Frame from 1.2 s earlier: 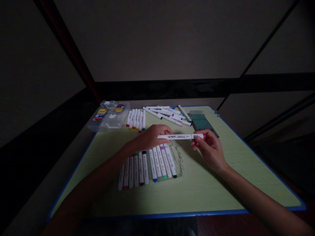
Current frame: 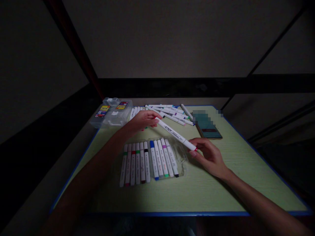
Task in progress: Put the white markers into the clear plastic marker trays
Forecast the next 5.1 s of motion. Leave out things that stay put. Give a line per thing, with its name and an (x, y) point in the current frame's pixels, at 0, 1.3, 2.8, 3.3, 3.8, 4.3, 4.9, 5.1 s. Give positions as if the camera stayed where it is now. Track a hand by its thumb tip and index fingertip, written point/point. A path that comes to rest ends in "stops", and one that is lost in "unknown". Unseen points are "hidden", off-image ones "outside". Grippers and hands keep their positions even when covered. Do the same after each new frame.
white marker with red ends: (176, 135) (177, 149) (176, 150) (175, 151) (171, 139) (174, 133) (166, 121) (154, 120)
left hand: (158, 122)/(161, 120) (169, 133)/(171, 130) (167, 138)/(171, 136) (167, 139)/(169, 136) (160, 125)/(161, 124) (156, 135)/(156, 131) (156, 132)/(159, 127) (152, 128)/(154, 120)
right hand: (191, 152)/(188, 144) (182, 179)/(178, 170) (181, 180)/(177, 173) (181, 180)/(176, 172) (185, 162)/(180, 157) (193, 142)/(191, 139) (195, 138)/(195, 132) (193, 141)/(193, 134)

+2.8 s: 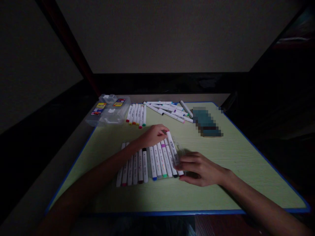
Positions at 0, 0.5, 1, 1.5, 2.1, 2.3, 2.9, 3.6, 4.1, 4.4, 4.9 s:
white marker with red ends: (174, 151) (174, 153) (168, 141) (172, 134) (163, 120) (151, 118) (147, 116) (146, 116) (144, 114) stops
left hand: (166, 136)/(170, 134) (166, 137)/(168, 134) (158, 123)/(160, 121) (155, 133)/(155, 129) (154, 130)/(158, 125) (150, 125)/(152, 118) (148, 125)/(149, 120) (149, 126)/(147, 126) (150, 126)/(146, 124) (152, 126)/(150, 122) (153, 126)/(151, 121)
right hand: (180, 179)/(176, 172) (180, 179)/(175, 171) (184, 161)/(179, 156) (192, 141)/(191, 137) (195, 137)/(195, 130) (193, 139)/(193, 132) (189, 142)/(188, 137) (187, 143)/(186, 139) (186, 144)/(184, 141) stops

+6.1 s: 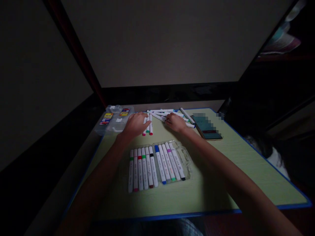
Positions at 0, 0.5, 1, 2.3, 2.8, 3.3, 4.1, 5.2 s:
white marker with black ends: (157, 116) (157, 117) (165, 119) (185, 152) (183, 155) stops
left hand: (150, 121)/(148, 118) (147, 121)/(145, 117) (146, 121)/(145, 117) (177, 148)/(180, 147) (179, 187)/(186, 168) (177, 185)/(186, 173) (177, 182)/(185, 173) (176, 181)/(185, 172)
right hand: (166, 122)/(167, 121) (162, 122)/(163, 120) (172, 121)/(173, 121) (183, 131)/(180, 131) (176, 135)/(177, 134) (172, 137)/(176, 137) (172, 139)/(173, 139) (173, 137)/(171, 136)

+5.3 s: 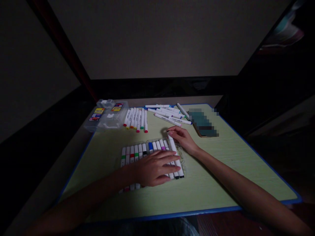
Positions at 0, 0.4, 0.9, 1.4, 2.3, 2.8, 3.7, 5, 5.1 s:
white marker with black ends: (176, 155) (177, 148) (169, 123) (166, 123) (159, 125) (153, 120) (150, 119) stops
left hand: (170, 180)/(180, 171) (169, 178)/(177, 169) (168, 174)/(174, 171) (169, 174)/(173, 172) stops
right hand: (168, 133)/(167, 132) (175, 127)/(176, 127) (186, 121)/(189, 121) (182, 125)/(185, 124) (169, 134)/(166, 134) (161, 130)/(156, 130) (154, 130)/(149, 129) (171, 122)/(168, 121) (174, 122)/(172, 121)

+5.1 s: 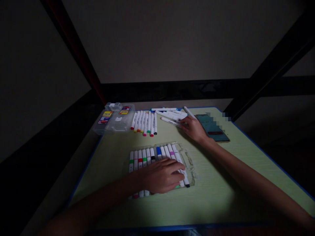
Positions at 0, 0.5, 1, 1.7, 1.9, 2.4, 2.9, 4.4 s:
white marker with pink ends: (173, 123) (174, 123) (174, 123) (184, 142) (184, 144) (184, 152) (184, 155) (184, 156)
left hand: (179, 182)/(180, 180) (179, 183)/(178, 182) (179, 183)/(179, 182) (184, 182)/(188, 177) (182, 183)/(190, 177) (181, 189)/(192, 178) stops
right hand: (182, 125)/(179, 124) (185, 130)/(186, 129) (188, 122)/(189, 125) (183, 127)/(181, 128) (180, 130)/(179, 131) (176, 139)/(178, 139) (175, 140)/(178, 141) (173, 141)/(178, 143)

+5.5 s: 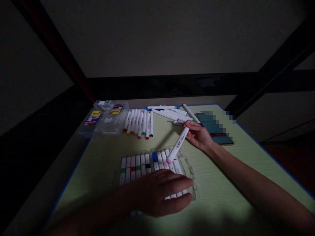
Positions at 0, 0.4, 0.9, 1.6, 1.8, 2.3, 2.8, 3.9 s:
white marker with pink ends: (178, 144) (170, 119) (172, 121) (166, 125) (164, 124) (163, 126) (162, 126) (158, 125)
left hand: (182, 200)/(190, 198) (180, 197)/(184, 196) (180, 198)/(182, 196) (180, 198)/(182, 195) (180, 198)/(182, 194) (175, 195)/(179, 194) (175, 195)/(177, 195) (174, 195)/(176, 195)
right hand: (185, 126)/(187, 127) (187, 125)/(190, 125) (187, 125)/(191, 128) (174, 133)/(173, 130) (172, 136)/(169, 131) (172, 138)/(166, 134) (170, 139)/(164, 135) (168, 142)/(160, 135)

